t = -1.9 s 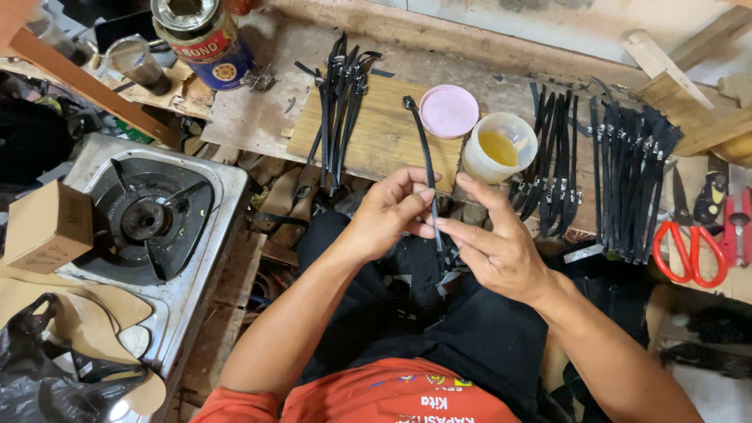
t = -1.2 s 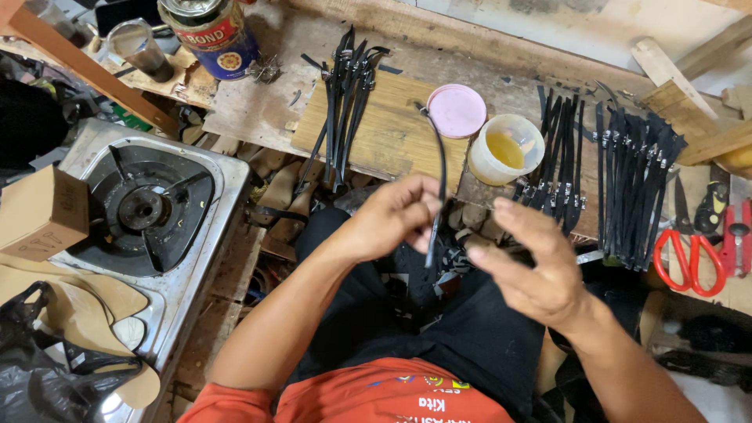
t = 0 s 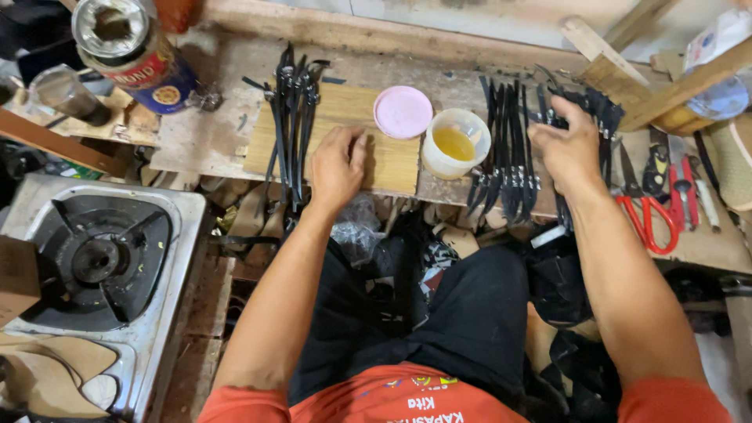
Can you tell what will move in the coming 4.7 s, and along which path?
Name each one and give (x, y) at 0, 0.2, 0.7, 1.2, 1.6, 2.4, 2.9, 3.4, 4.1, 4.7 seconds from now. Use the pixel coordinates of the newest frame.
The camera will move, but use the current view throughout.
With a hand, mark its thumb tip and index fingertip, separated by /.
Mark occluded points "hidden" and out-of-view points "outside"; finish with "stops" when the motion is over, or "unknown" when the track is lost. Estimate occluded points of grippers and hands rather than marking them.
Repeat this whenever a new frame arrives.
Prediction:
thin black strap with metal buckle: hidden hidden hidden hidden hidden hidden (277, 127) (324, 141) (348, 186) (364, 250)
left hand: (363, 134)/(361, 129) (366, 135)/(362, 129) (286, 125)/(335, 90) (288, 176)/(315, 120) (321, 204)/(368, 141) (285, 99)/(267, 92) (281, 107)/(269, 109) (328, 142)/(322, 122) (309, 133)/(323, 122) (360, 197)/(366, 187)
right hand: (530, 124)/(551, 86) (524, 138)/(543, 101) (412, 221)/(423, 161) (306, 243)/(292, 163) (352, 162)/(366, 68) (385, 249)/(388, 217) (395, 257)/(394, 230) (394, 229)/(415, 183) (400, 257)/(403, 214) (443, 167)/(460, 140)

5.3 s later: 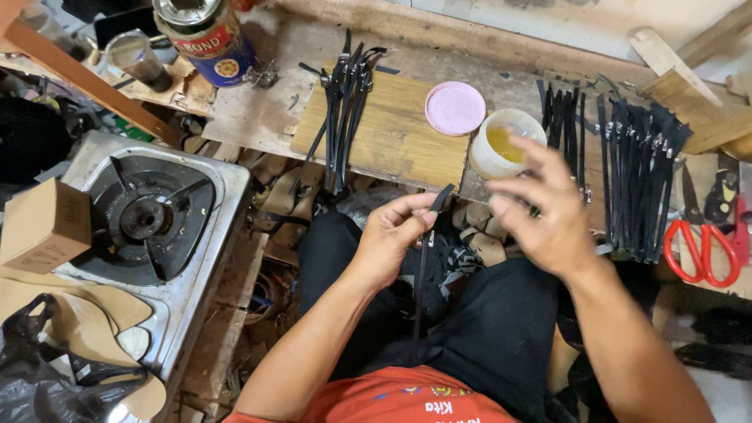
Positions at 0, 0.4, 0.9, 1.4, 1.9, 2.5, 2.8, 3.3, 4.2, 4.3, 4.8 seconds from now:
thin black strap with metal buckle: (422, 268) (438, 290) (439, 289) (438, 291) (437, 288) (442, 311) (443, 255) (471, 208) (432, 184) (439, 183) (436, 189)
left hand: (431, 217)/(438, 200) (446, 232)/(455, 212) (447, 235)/(457, 210) (449, 239)/(460, 211) (444, 234)/(452, 209) (459, 256)/(475, 225) (438, 214)/(438, 184) (469, 282)/(475, 277) (435, 208)/(443, 199) (442, 215)/(451, 205) (437, 217)/(446, 205)
right hand: (498, 209)/(495, 190) (462, 233)/(462, 203) (487, 218)/(480, 202) (478, 223)/(470, 204) (488, 224)/(481, 207) (492, 224)/(481, 212) (471, 264)/(473, 230) (479, 233)/(505, 183) (470, 254)/(460, 236) (468, 249)/(455, 233) (476, 269)/(461, 268)

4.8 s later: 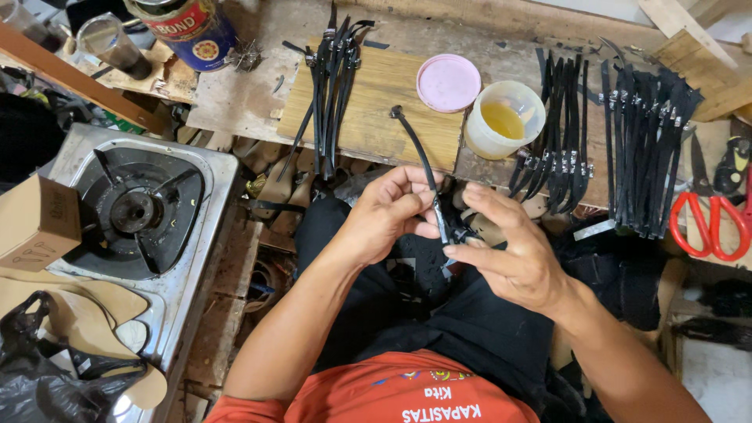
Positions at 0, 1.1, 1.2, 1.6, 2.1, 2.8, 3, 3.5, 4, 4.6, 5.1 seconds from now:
thin black strap with metal buckle: (425, 165) (574, 226) (604, 189) (618, 136) hidden hidden hidden hidden hidden hidden hidden
thin black strap with metal buckle: hidden hidden hidden hidden hidden (303, 96) (297, 84) (292, 94) (390, 216) (416, 251) (440, 277)
left hand: (428, 195)/(437, 182) (401, 188)/(395, 144) (386, 188)/(381, 149) (395, 219)/(396, 194) (342, 143)/(338, 127) (315, 47)/(307, 42) (312, 24)/(298, 16) (289, 8)/(303, 12) (411, 189)/(417, 170) (426, 218)/(429, 200) (449, 232)/(455, 206)
right hand: (470, 248)/(451, 247) (565, 208)/(563, 174) (611, 160)/(630, 113) (615, 103)/(638, 64) (594, 151)/(602, 124) (569, 215)/(567, 186) (566, 215)/(564, 188) (534, 209)/(531, 182) (490, 145)/(506, 110) (494, 195)/(493, 177) (470, 225)/(458, 206)

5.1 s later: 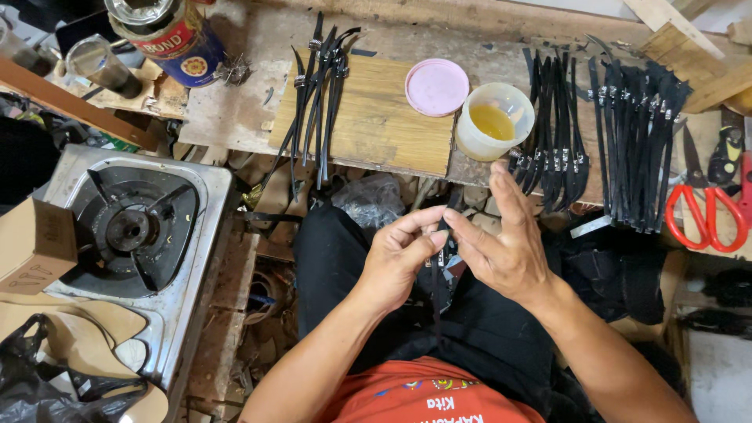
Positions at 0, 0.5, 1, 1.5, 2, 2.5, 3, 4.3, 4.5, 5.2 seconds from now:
thin black strap with metal buckle: (435, 282) (430, 289) (439, 283) (443, 290) (442, 247) (450, 224) (410, 199) (410, 178) (456, 193) (555, 208)
left hand: (441, 238)/(447, 211) (443, 256)/(452, 215) (438, 244)/(447, 208) (444, 252)/(448, 234) (419, 217)/(419, 191) (443, 265)/(421, 212) (411, 228)/(415, 224) (411, 207)/(416, 211) (418, 259)/(419, 254) (398, 172)/(391, 134)
right hand: (462, 230)/(448, 212) (483, 217)/(470, 200) (476, 227)/(469, 215) (480, 225)/(460, 211) (448, 267)/(465, 210) (451, 211)/(479, 144) (484, 150)/(499, 136) (461, 268)/(435, 264) (485, 258)/(458, 243) (556, 180)/(565, 136)

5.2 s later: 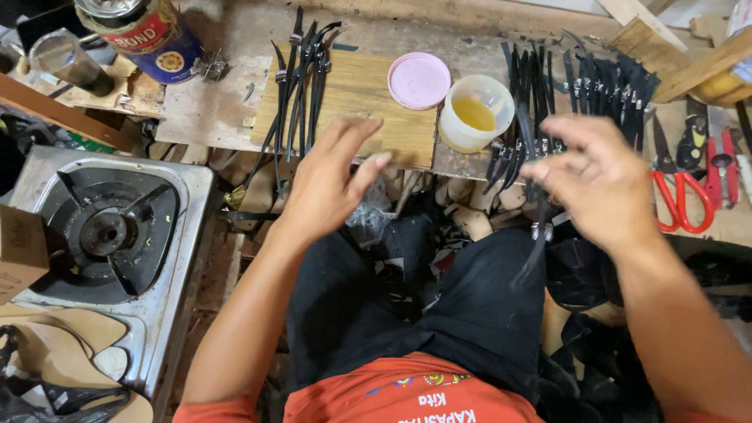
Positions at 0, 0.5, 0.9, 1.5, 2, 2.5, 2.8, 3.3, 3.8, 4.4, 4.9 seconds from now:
thin black strap with metal buckle: (538, 194) (585, 116) hidden hidden hidden hidden hidden hidden hidden hidden hidden
thin black strap with metal buckle: hidden hidden hidden (276, 104) (270, 77) (244, 76) (323, 159) (368, 225) (407, 280) (421, 295) (410, 290)
left hand: (384, 162)/(375, 124) (397, 145)/(386, 118) (393, 138)/(383, 106) (298, 64)/(277, 56) (281, 29)/(271, 21) (258, 47)/(257, 20) (333, 163)/(338, 141) (366, 224)/(376, 207) (408, 216)/(413, 207) (424, 235)/(432, 213) (410, 236)/(417, 214)
right hand: (538, 166)/(546, 122) (564, 59)/(591, 18) (514, 192)/(517, 162) (486, 268)/(486, 243) (485, 257)/(482, 232) (480, 235)/(475, 209) (488, 149)/(494, 126) (467, 136)/(486, 122) (449, 217)/(449, 191) (453, 223)/(438, 206) (481, 141)/(491, 125)

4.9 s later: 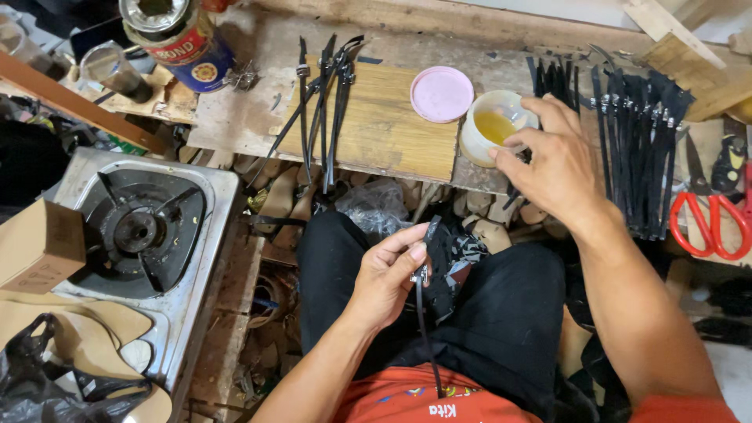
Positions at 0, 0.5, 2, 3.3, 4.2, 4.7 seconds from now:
thin black strap with metal buckle: (419, 305) (423, 299) (424, 293) (414, 214) (417, 203) (421, 197)
left hand: (422, 251)/(429, 229) (424, 248)/(433, 221) (420, 242)/(424, 219) (413, 246)/(420, 243) (417, 225)/(422, 226) (421, 222)/(424, 224)
right hand: (498, 158)/(509, 142) (451, 240)/(448, 210) (457, 254)/(459, 227) (467, 162)/(489, 127) (450, 268)/(433, 251) (459, 262)/(439, 254)

